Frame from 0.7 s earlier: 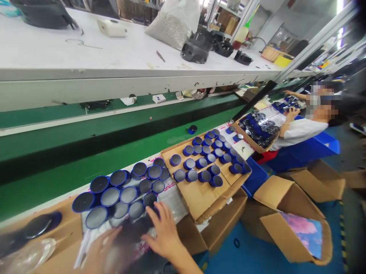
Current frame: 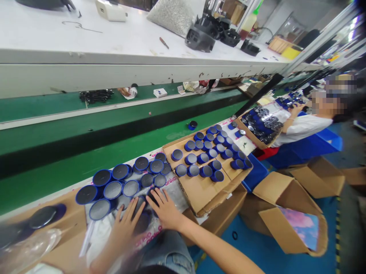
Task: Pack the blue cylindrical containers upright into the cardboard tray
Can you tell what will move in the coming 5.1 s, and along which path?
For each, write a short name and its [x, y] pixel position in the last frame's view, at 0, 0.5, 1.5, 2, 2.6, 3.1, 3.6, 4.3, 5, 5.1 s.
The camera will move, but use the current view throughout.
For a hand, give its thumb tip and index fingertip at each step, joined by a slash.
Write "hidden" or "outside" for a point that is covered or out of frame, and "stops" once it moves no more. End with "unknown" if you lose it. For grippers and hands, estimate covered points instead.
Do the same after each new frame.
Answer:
blue cylindrical container: [153, 196] [153, 197] [190, 183] [195, 196] stops
blue cylindrical container: [139, 205] [141, 206] [149, 209] [149, 207] [188, 149] [185, 142] [186, 148] [190, 149] [183, 149] [183, 149]
blue cylindrical container: [141, 164] [141, 164] [141, 164] [141, 164] [141, 164] [141, 164] [141, 164] [142, 165] [141, 168] [153, 171]
left hand: [149, 230]/[146, 203] [149, 230]/[147, 207] [151, 225]/[157, 206] [152, 212]/[151, 196] [195, 153]/[184, 144] [187, 142]/[183, 138] [188, 143]/[183, 138] [152, 170]/[150, 160] [135, 190]/[134, 176] [140, 186]/[134, 174]
right hand: [156, 221]/[146, 197] [151, 210]/[148, 192] [188, 186]/[192, 175] [195, 194]/[197, 183] [197, 180]/[198, 170] [195, 177]/[191, 172] [196, 172]/[192, 168] [185, 139]/[185, 139] [138, 174]/[142, 157] [151, 177]/[159, 158]

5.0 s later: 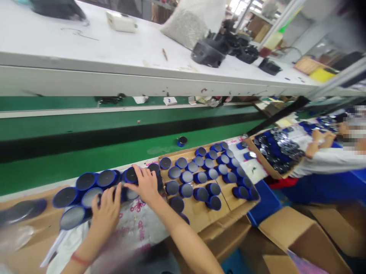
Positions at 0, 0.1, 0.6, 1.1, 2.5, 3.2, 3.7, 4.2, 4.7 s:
blue cylindrical container: [132, 176] [142, 183] [229, 188] [227, 186] [227, 186] [227, 186] [227, 186] hidden hidden
blue cylindrical container: [114, 194] [119, 195] [198, 207] [198, 213] stops
blue cylindrical container: hidden hidden hidden [150, 195] [137, 214] [219, 207] [254, 186] [261, 237] [228, 198]
blue cylindrical container: hidden hidden hidden hidden [119, 216] [192, 152] [190, 155] stops
left hand: [117, 202]/[120, 186] [123, 199]/[120, 184] [198, 220]/[210, 208] [127, 231]/[122, 214] [126, 222]/[127, 206] [199, 156]/[197, 148] [217, 201]/[221, 186] [237, 202]/[241, 189] [215, 197]/[217, 191]
right hand: [124, 184]/[133, 166] [135, 191]/[150, 171] [227, 184]/[234, 184] [142, 215]/[150, 190] [129, 227]/[138, 204] [214, 209]/[224, 203] [248, 181]/[257, 184] [257, 228]/[265, 234] [225, 194]/[234, 199]

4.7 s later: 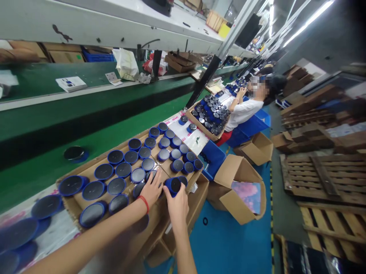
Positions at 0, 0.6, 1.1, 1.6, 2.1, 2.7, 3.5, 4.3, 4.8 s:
blue cylindrical container: [25, 235] [25, 235] [25, 235] [25, 238] outside [155, 205] [148, 204] [164, 204] hidden
blue cylindrical container: hidden hidden hidden outside outside [13, 245] [136, 265] [151, 230] hidden
left hand: [161, 191]/[163, 182] [158, 201]/[159, 178] outside [34, 244]/outside [28, 256]/outside [40, 237]/[9, 230] outside/[146, 257] [154, 247]/[158, 222] unknown
right hand: [166, 186]/[179, 183] [166, 179]/[173, 173] [50, 235]/[51, 207] [25, 233]/[1, 231] outside [143, 217]/[158, 195] [139, 217]/[139, 200] [157, 199]/[163, 181] [100, 232]/[113, 200]

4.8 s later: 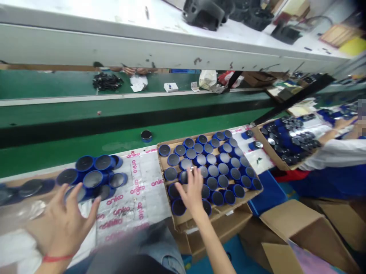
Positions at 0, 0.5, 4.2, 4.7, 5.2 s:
left hand: [104, 196]/[83, 181] [100, 190]/[74, 176] unknown
right hand: [177, 183]/[188, 168] [94, 190]/[79, 177] [204, 152]/[206, 141] [204, 152]/[203, 144] [211, 155]/[221, 146]

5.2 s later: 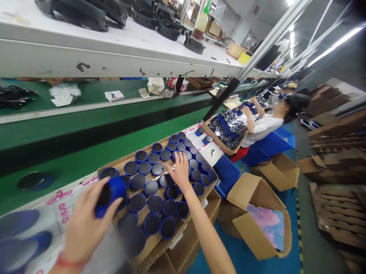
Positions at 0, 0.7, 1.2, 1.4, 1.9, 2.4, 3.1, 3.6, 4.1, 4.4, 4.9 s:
blue cylindrical container: [110, 195] [171, 160] [166, 164] [154, 183] hidden hidden hidden hidden hidden hidden hidden
blue cylindrical container: [34, 181] [34, 181] [34, 181] [34, 181] [34, 181] [34, 181] outside outside outside [24, 224] [105, 155]
blue cylindrical container: hidden hidden hidden hidden hidden hidden [13, 259] [22, 257] [122, 211] [152, 207] [159, 207]
left hand: [121, 196]/[112, 176] [178, 162]/[178, 152] [174, 165]/[172, 158] [156, 181]/[155, 174] [114, 177]/[114, 175] [130, 149]/[126, 152] [22, 192]/[7, 186] outside outside [64, 224]/[50, 206] [120, 161]/[121, 152]
right hand: [168, 165]/[175, 153] [174, 173]/[180, 162] [177, 168]/[179, 163] [163, 183]/[165, 172] [149, 207]/[150, 191] [116, 186]/[129, 174] [106, 194]/[114, 174] [24, 268]/[24, 245] [118, 220]/[132, 196] [148, 212]/[160, 194] [154, 211]/[166, 194]

